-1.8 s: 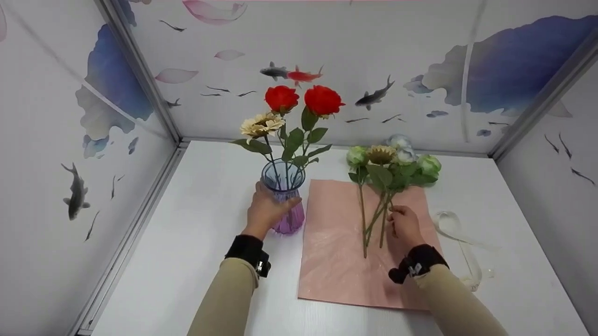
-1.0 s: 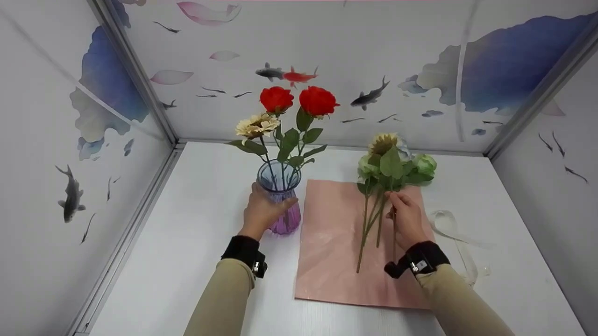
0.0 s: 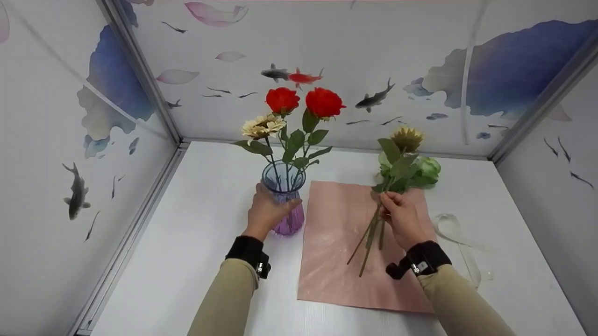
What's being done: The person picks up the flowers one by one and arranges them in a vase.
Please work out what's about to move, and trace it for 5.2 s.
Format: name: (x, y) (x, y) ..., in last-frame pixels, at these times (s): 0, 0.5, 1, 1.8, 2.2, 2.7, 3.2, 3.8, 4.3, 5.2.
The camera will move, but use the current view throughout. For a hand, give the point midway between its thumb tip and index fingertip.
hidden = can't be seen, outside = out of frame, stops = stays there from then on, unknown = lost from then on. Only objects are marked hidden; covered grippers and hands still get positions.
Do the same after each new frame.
yellow sunflower: (390, 181) (394, 186) (396, 187) (392, 170) (395, 161) (399, 150) (412, 141) (415, 132) (391, 137) (357, 153)
light green rose: (382, 202) (390, 204) (400, 211) (419, 225) stops
right hand: (385, 198) (381, 200) (384, 201) (378, 191) (376, 180) (381, 169) (390, 157) (388, 146) (362, 152) (330, 169)

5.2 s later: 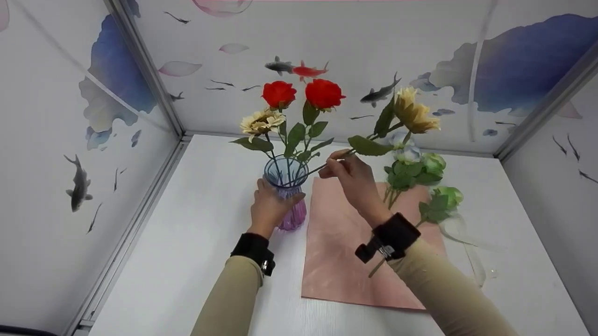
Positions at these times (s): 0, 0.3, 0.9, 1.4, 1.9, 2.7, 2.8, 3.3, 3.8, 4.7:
yellow sunflower: (360, 147) (353, 149) (339, 154) (334, 152) (330, 149) (311, 146) (308, 146) (305, 148) (310, 148) (310, 148)
right hand: (332, 164) (328, 164) (320, 169) (322, 164) (324, 159) (309, 160) (307, 159) (307, 158) (338, 169) (415, 206)

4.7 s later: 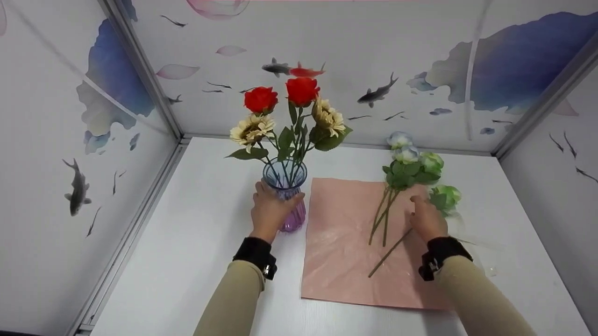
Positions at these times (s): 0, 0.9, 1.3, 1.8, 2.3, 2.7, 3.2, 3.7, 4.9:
light green rose: (419, 222) (422, 223) (423, 226) (423, 227) (424, 227) (425, 227) (430, 225) (437, 216) (431, 183)
right hand: (413, 206) (421, 223) (423, 227) (424, 228) (424, 229) (426, 230) (430, 225) (435, 212) (430, 183)

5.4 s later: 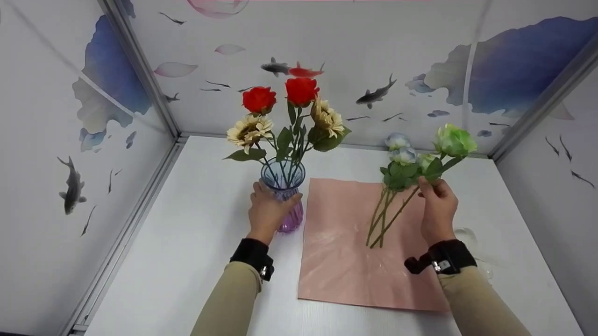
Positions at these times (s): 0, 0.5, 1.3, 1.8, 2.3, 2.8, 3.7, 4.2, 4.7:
light green rose: (423, 181) (431, 175) (443, 149) (445, 138) (433, 131) (418, 129) (379, 136) (355, 147) (335, 155)
right hand: (424, 182) (431, 168) (441, 147) (440, 135) (429, 130) (412, 127) (370, 139) (350, 148) (331, 158)

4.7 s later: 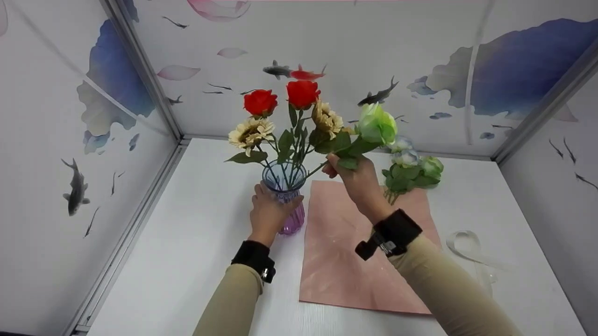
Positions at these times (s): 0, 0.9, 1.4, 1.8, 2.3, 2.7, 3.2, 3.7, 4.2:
light green rose: (336, 158) (315, 173) (313, 172) (310, 169) (308, 163) (309, 167) stops
right hand: (332, 160) (310, 176) (309, 176) (308, 172) (308, 173) (314, 179) (352, 187) (402, 195) (416, 207)

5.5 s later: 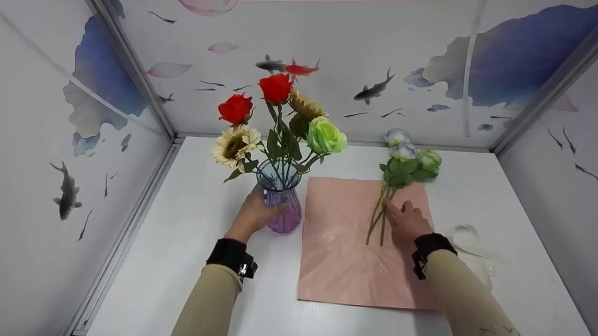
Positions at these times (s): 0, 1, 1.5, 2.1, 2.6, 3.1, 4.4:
light green rose: (398, 185) (409, 190) (414, 197) (429, 190) (426, 168) (409, 149) (377, 146)
right hand: (391, 209) (404, 215) (405, 212) (414, 194) (406, 171) (381, 163) (337, 164)

